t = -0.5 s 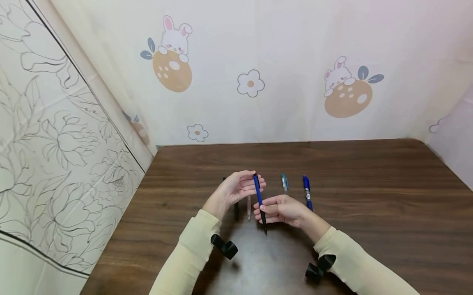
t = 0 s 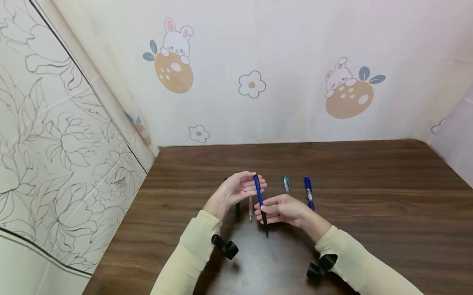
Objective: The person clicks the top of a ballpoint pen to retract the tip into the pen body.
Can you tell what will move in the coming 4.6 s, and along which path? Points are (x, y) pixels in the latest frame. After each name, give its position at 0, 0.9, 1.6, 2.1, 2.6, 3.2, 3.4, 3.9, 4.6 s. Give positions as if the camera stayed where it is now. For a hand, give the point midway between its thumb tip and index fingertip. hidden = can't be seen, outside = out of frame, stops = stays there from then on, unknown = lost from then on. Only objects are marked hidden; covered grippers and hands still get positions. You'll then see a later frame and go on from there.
right hand: (264, 210) (265, 209) (266, 209) (266, 209) (265, 211) (268, 212) (269, 211) (276, 210) (288, 205)

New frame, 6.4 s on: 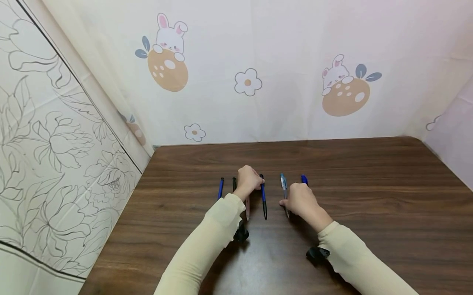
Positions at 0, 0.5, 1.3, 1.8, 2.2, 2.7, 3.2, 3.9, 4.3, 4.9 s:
clear pen with teal top: (285, 195) (286, 194) (286, 195) (286, 195) (283, 196) (280, 199) (276, 199) (272, 200) (271, 200) (269, 197)
left hand: (271, 181) (271, 184) (270, 183) (270, 179) (271, 176) (274, 174) (277, 175) (276, 174) (274, 173) (274, 171)
right hand: (292, 205) (296, 205) (298, 206) (294, 206) (291, 206) (286, 207) (284, 209) (279, 209) (276, 205) (274, 205)

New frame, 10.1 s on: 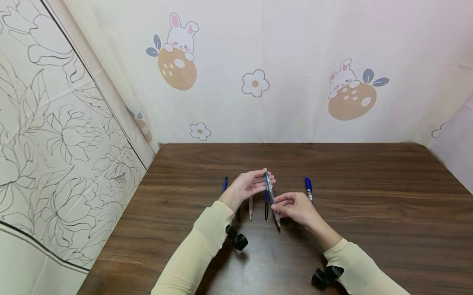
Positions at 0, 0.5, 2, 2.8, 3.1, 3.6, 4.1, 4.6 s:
left hand: (276, 172) (276, 176) (278, 180) (282, 180) (285, 180) (286, 182) stops
right hand: (280, 206) (281, 205) (288, 205) (304, 201) (311, 199) (317, 204) (319, 210) (321, 212)

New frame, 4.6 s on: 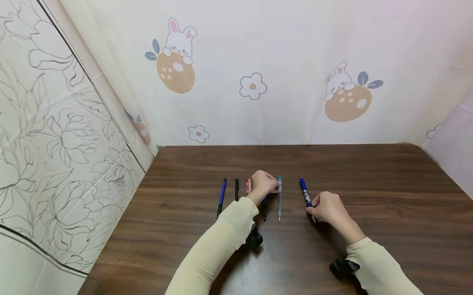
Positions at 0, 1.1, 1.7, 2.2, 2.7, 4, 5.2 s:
thick blue pen with white label: (307, 199) (306, 196) (305, 195) (304, 193) (298, 194) (288, 195) (280, 200)
left hand: (288, 184) (286, 186) (283, 185) (284, 184) (284, 184) (285, 182) (283, 173)
right hand: (319, 212) (318, 207) (316, 207) (315, 204) (310, 204) (302, 204) (289, 213)

